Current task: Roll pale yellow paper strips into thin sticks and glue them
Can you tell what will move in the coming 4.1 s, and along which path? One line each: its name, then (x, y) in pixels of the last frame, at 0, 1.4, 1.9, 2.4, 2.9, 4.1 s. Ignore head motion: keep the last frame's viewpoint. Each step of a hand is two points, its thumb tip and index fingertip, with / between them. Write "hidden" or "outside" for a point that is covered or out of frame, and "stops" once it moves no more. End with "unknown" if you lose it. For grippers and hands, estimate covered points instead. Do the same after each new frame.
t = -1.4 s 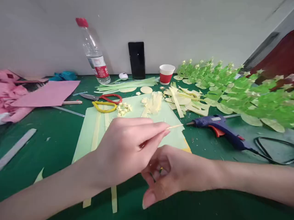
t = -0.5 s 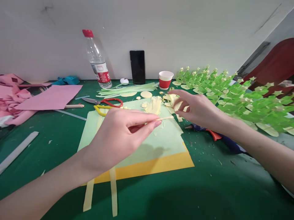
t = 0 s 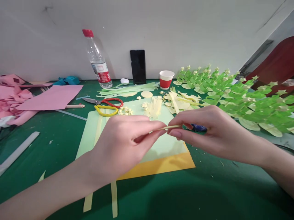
thin rolled pale yellow paper stick: (167, 128) (173, 118) (172, 117) (173, 117) (154, 116) (151, 127)
left hand: (162, 129)/(163, 137) (152, 117)/(156, 124) (151, 116)/(155, 123) (148, 113)/(150, 124) (142, 115)/(136, 122) (151, 129)/(147, 142)
right hand: (166, 131)/(170, 140) (189, 122)/(197, 137) (188, 123)/(196, 138) (191, 121)/(190, 132) (175, 119)/(171, 122) (157, 128)/(153, 141)

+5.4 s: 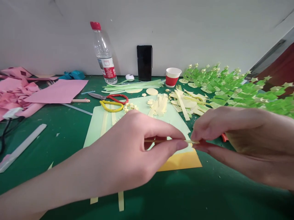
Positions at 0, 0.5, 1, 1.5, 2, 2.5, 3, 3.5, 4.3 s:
thin rolled pale yellow paper stick: (168, 141) (166, 146) (168, 146) (190, 148) (170, 141) (189, 147) (192, 153) (187, 142) (185, 138)
left hand: (189, 144)/(191, 163) (185, 148)/(178, 174) (181, 146)/(182, 170) (184, 145)/(182, 169) (179, 137)/(171, 161) (178, 143)/(175, 170) (172, 148)/(169, 172) (179, 141)/(169, 170) (176, 136)/(173, 164)
right hand: (194, 141)/(198, 147) (194, 143)/(197, 154) (195, 147)/(207, 152) (210, 146)/(210, 158) (210, 129)/(199, 138) (211, 134)/(202, 151) (202, 145)/(203, 164) (217, 139)/(216, 158) (206, 132)/(201, 139)

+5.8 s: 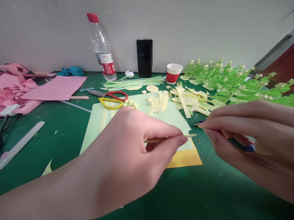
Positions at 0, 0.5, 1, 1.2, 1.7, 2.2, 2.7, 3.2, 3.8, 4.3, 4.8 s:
thin rolled pale yellow paper stick: hidden hidden (165, 142) hidden hidden hidden hidden hidden (132, 118) (129, 123) (129, 126)
left hand: (174, 138)/(165, 170) (174, 139)/(174, 167) (181, 138)/(178, 168) (185, 137)/(183, 171) (189, 136)/(187, 172) (185, 126)/(170, 166) (183, 124)/(178, 153) (175, 116)/(184, 130) (148, 112)/(147, 119) (135, 126)/(138, 129) (131, 123)/(137, 126)
right hand: (215, 129)/(205, 132) (208, 136)/(203, 149) (214, 148)/(215, 162) (208, 144)/(205, 147) (202, 140)/(203, 137) (208, 114)/(211, 124) (199, 99)/(213, 125) (198, 104)/(203, 111) (184, 105)/(183, 111) (182, 103)/(181, 111) (187, 100)/(203, 111)

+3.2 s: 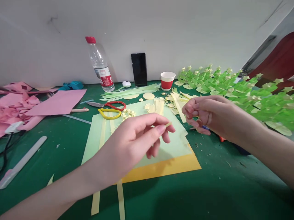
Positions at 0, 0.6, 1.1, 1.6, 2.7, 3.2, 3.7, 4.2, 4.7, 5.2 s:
wide pale yellow paper strip: hidden hidden hidden (153, 112) (156, 110) (160, 106) (200, 116) hidden hidden hidden
left hand: (164, 125)/(174, 138) (143, 121)/(144, 128) (133, 135)/(137, 137) (129, 133)/(135, 135) (156, 110)/(156, 106) (159, 101)/(159, 98) (182, 107)/(178, 104) (187, 106)/(187, 114) (183, 114)/(185, 119) (183, 112)/(190, 121)
right hand: (186, 112)/(191, 118) (176, 113)/(176, 118) (173, 111)/(175, 117) (180, 107)/(195, 117) (184, 102)/(177, 106) (188, 103)/(180, 85) (178, 115)/(172, 114) (185, 118)/(190, 135) (184, 120)/(191, 142) (186, 119)/(193, 138)

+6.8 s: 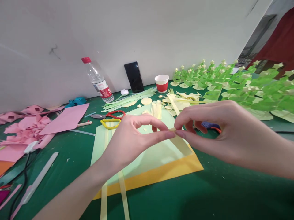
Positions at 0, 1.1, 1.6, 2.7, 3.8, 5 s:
wide pale yellow paper strip: (181, 142) (178, 150) (183, 148) (184, 160) (179, 171) (179, 176)
left hand: (177, 134)/(172, 139) (181, 142)/(168, 145) (179, 139)/(182, 142) (182, 154)/(169, 155) (189, 163)/(172, 158) (183, 155)/(186, 157)
right hand: (175, 131)/(179, 143) (178, 133)/(178, 145) (181, 132)/(182, 144) (181, 141)/(182, 153) (183, 151)/(186, 164) (178, 138)/(177, 146)

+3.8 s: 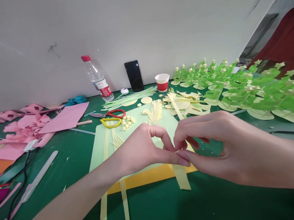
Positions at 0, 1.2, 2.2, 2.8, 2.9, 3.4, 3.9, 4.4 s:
wide pale yellow paper strip: (181, 171) (181, 176) (180, 183) (197, 185) (194, 185) (193, 186) (198, 175) (195, 184)
left hand: (190, 162)/(173, 157) (184, 155)/(187, 157) (198, 152)/(195, 157) (210, 151)/(206, 158) (211, 153)/(202, 161) (208, 159)/(200, 159) (199, 157)/(197, 152) (211, 156)/(200, 166)
right hand: (184, 151)/(187, 164) (180, 138)/(178, 146) (181, 142)/(176, 144) (183, 139)/(184, 144) (184, 138)/(183, 143) (186, 142)/(192, 152) (184, 134)/(188, 142) (189, 142)/(188, 145)

